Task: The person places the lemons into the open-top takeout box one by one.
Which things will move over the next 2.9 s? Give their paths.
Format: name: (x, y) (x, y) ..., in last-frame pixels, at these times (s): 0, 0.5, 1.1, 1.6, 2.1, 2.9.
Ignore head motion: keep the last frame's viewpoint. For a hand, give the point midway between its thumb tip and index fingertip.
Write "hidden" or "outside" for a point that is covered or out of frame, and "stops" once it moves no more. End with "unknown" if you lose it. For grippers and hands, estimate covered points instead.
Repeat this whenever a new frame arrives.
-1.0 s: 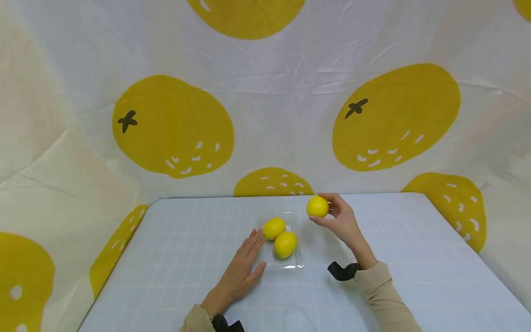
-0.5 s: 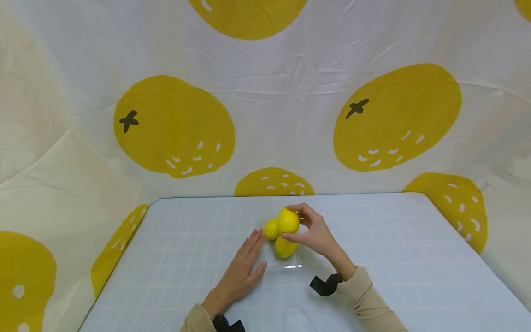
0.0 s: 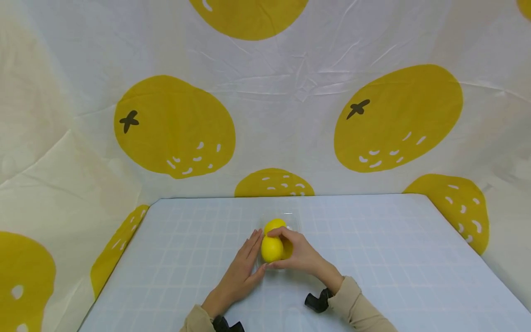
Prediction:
right hand: (268, 252) (268, 257) (267, 256) (265, 253) (267, 256) (286, 241)

